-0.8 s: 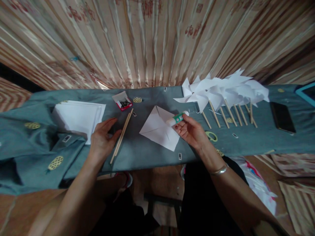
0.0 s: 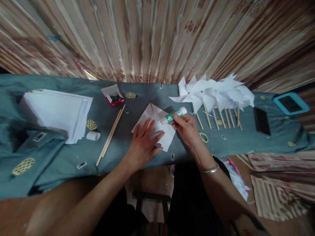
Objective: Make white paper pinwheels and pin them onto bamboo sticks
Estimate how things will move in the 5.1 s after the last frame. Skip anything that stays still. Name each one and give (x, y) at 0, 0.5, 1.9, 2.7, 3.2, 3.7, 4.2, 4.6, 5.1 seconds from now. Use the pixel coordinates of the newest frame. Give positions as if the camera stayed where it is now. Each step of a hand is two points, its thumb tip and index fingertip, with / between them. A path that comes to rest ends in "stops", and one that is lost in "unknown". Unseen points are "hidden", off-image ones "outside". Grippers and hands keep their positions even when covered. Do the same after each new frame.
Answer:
green and white glue stick: (174, 116) hidden (161, 119) (162, 123) (164, 123) (172, 118) (164, 119) stops

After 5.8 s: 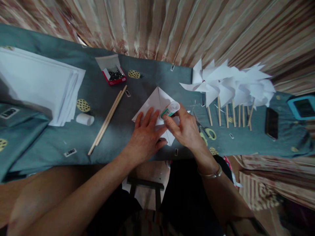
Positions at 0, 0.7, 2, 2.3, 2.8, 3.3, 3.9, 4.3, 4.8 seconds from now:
green and white glue stick: (170, 110) (169, 107) (170, 116) (164, 121) (153, 132) (153, 136) (117, 110) (101, 104) (101, 104)
white glue stick cap: (85, 119) (85, 119) (83, 121) (110, 130) (123, 135) (131, 137) (91, 119) (87, 116) (83, 114)
white slit pinwheel paper: (159, 117) (159, 116) (159, 123) (159, 123) (159, 123) (159, 123) (159, 123) (159, 123) (164, 119)
left hand: (163, 140)/(167, 126) (163, 141)/(166, 127) (82, 127)/(92, 113) (114, 133)/(114, 118) (131, 143)/(130, 126) (134, 143)/(135, 127) (110, 121)/(108, 110) (95, 113)/(92, 101) (158, 143)/(163, 134)
right hand: (164, 116)/(166, 113) (161, 113)/(164, 109) (174, 121)/(174, 113) (169, 123)/(166, 119) (157, 137)/(156, 126) (154, 142)/(153, 129) (160, 136)/(156, 122) (180, 132)/(176, 124) (178, 141)/(171, 125)

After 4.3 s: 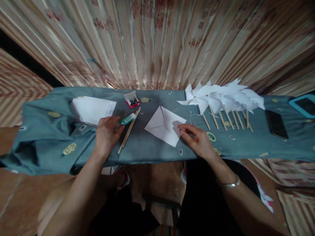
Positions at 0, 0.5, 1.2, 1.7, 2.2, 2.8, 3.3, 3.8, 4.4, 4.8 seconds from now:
white slit pinwheel paper: (164, 125) (167, 124) (167, 121) stops
left hand: (124, 125)/(122, 118) (166, 145)/(169, 137) (167, 139)/(168, 138) (167, 137)/(167, 137) (164, 132)/(164, 130) (164, 133)/(167, 133) (164, 132)/(167, 132) (165, 132)/(166, 133) (166, 134)/(167, 134) (165, 135)/(166, 135)
right hand: (180, 133)/(177, 128) (181, 142)/(173, 129) (175, 144)/(172, 132) (173, 131)/(171, 132) (172, 132)/(170, 134) (173, 133)/(167, 128) (173, 134)/(165, 128) (173, 133)/(166, 128) (171, 133)/(163, 126) (178, 125)/(176, 115)

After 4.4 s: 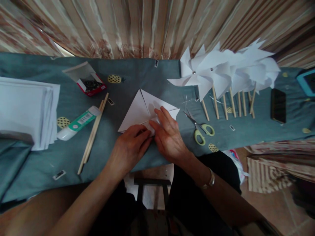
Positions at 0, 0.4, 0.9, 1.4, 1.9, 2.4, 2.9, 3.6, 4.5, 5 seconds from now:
white slit pinwheel paper: (147, 116) (150, 118) (150, 121) (147, 123) stops
left hand: (150, 137)/(152, 135) (149, 138)/(151, 136) (140, 136)/(145, 133) (142, 145)/(148, 139) (150, 149)/(153, 146) (156, 148)/(156, 147) (155, 148)/(155, 149) (154, 156)/(161, 145) (151, 154)/(155, 146) (151, 154)/(155, 146)
right hand: (158, 132)/(146, 124) (168, 123)/(165, 106) (172, 119)/(169, 109) (172, 130)/(167, 123) (172, 131)/(163, 123) (176, 133)/(163, 125) (177, 140)/(166, 134) (157, 132)/(155, 134) (151, 128)/(152, 128) (152, 129)/(148, 129)

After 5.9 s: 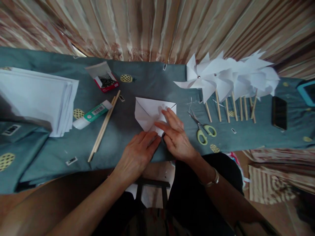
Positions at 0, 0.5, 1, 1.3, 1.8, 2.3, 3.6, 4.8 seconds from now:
white slit pinwheel paper: (154, 119) (156, 120) (153, 127) stops
left hand: (155, 145)/(161, 139) (146, 144)/(155, 138) (142, 140)/(148, 133) (156, 150)/(157, 146) (152, 151)/(154, 150) (154, 155)/(159, 146) (153, 154)/(158, 147) (155, 152)/(156, 148)
right hand: (166, 133)/(153, 123) (172, 115)/(167, 105) (173, 131)/(172, 125) (173, 130)/(172, 127) (172, 141)/(167, 137) (161, 135)/(161, 137) (159, 133)/(155, 133) (158, 137)/(148, 132)

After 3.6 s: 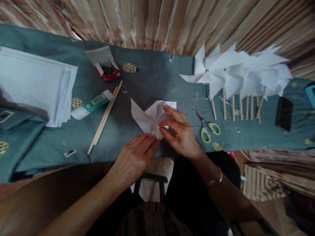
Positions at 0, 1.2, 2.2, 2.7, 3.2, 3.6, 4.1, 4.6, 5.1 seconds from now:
left hand: (155, 150)/(160, 143) (157, 147)/(158, 144) (162, 147)/(160, 142) stops
right hand: (162, 128)/(158, 128) (161, 132)/(151, 126) (177, 122)/(177, 114) (188, 126)/(180, 122) (173, 130)/(171, 129) (164, 126)/(159, 127) (162, 125)/(158, 126) (162, 125)/(157, 125) (162, 126)/(154, 121)

